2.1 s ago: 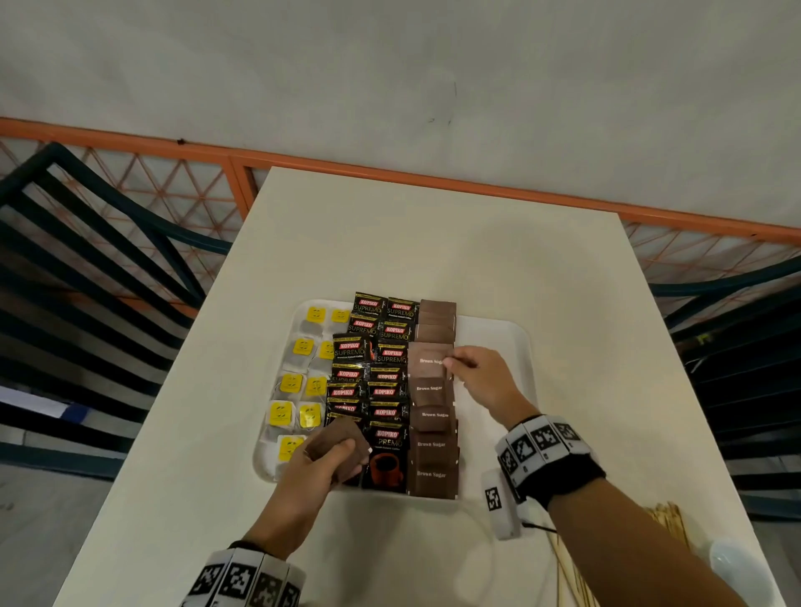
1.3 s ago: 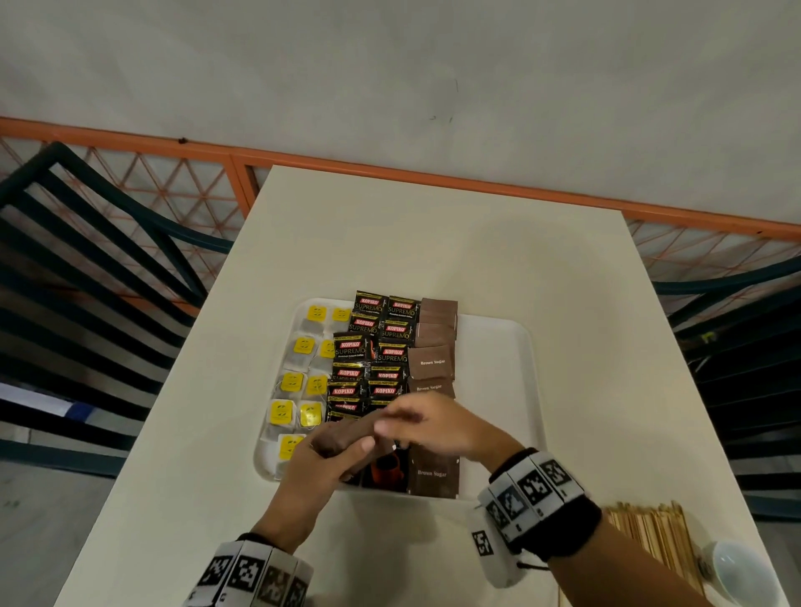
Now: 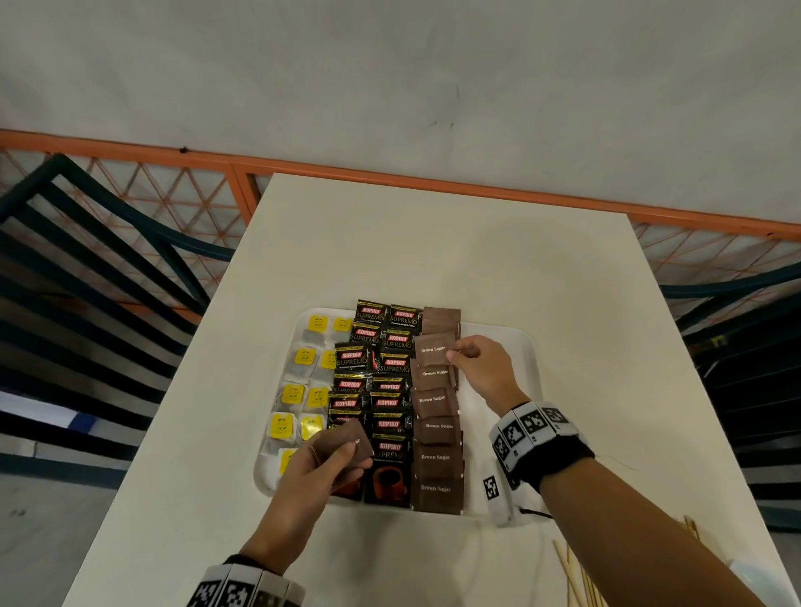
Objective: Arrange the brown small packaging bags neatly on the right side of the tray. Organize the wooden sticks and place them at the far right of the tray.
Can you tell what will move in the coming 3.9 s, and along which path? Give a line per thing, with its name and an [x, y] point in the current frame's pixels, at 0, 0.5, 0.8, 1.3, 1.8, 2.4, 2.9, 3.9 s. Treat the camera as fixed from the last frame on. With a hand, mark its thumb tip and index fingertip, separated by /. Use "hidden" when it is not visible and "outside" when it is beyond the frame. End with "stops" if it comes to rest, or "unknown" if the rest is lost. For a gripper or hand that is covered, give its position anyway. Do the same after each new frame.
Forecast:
brown sugar packet: [340, 443] [361, 436] [378, 435] [439, 332] stops
bunch of wooden sticks: [581, 582] [581, 582] [581, 582] [581, 582] [581, 582] outside outside outside
left hand: [351, 446]/[358, 432] [372, 446]/[369, 429] [361, 446]/[376, 436] [379, 484]/[397, 484] [447, 548]/[470, 556] outside/[585, 603] outside/[624, 584] [654, 573]/[635, 562]
right hand: [448, 351]/[451, 346] [384, 431]/[381, 430] [398, 429]/[393, 426] [450, 336]/[456, 334] [526, 467]/[524, 463] [637, 592]/[676, 567] [633, 587]/[673, 562] [598, 564]/[633, 545]

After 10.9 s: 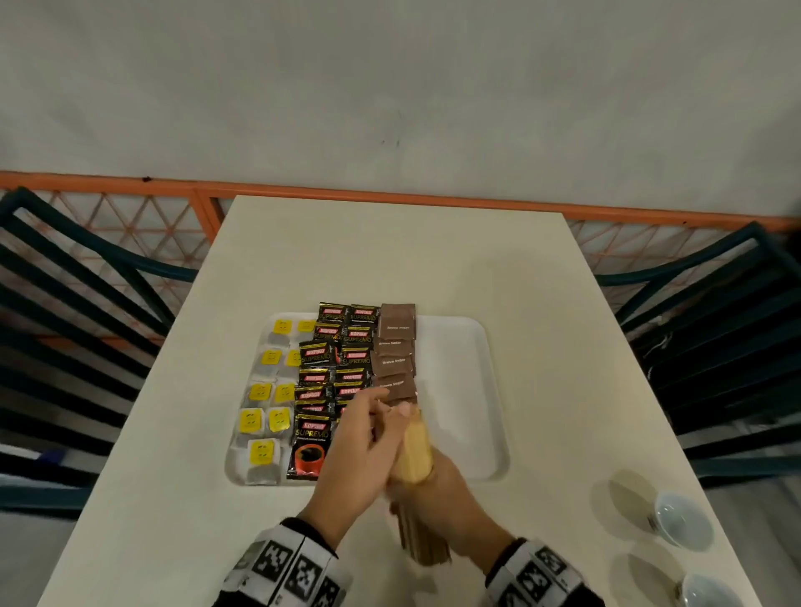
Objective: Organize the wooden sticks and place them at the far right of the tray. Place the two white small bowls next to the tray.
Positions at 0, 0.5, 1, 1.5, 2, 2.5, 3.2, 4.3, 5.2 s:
bunch of wooden sticks: [416, 478] [439, 433] [456, 398] [455, 400] [452, 398] [454, 399] [420, 286] stops
white tray with packets: [370, 395] [370, 395] [370, 395] [370, 395] [370, 395] [370, 395] [378, 396] [363, 354] [352, 284]

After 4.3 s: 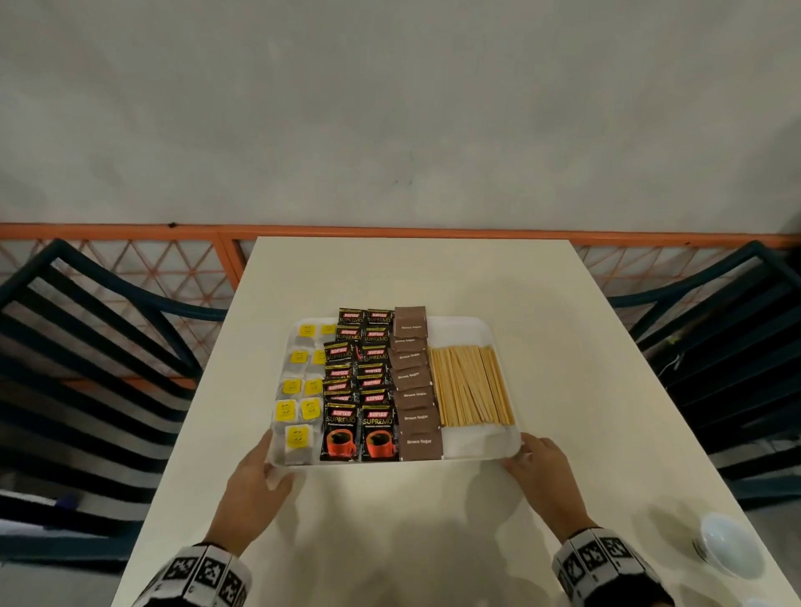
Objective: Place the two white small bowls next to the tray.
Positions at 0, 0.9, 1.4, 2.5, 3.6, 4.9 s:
white tray with packets: [393, 387] [375, 318] stops
small white bowl: [730, 546] [730, 546] [730, 546] [730, 546] [568, 402] [497, 319]
small white bowl: hidden hidden hidden outside [674, 404] [492, 289]
left hand: [297, 473]/[299, 433] [300, 372]/[300, 343] [295, 395]/[292, 369] [659, 594]/[674, 580] [593, 422]/[570, 367] [508, 322]/[494, 292]
right hand: [505, 456]/[510, 443] [466, 369]/[474, 362] [476, 383]/[480, 370] outside/[777, 603] [650, 425]/[653, 374] [487, 307]/[496, 276]

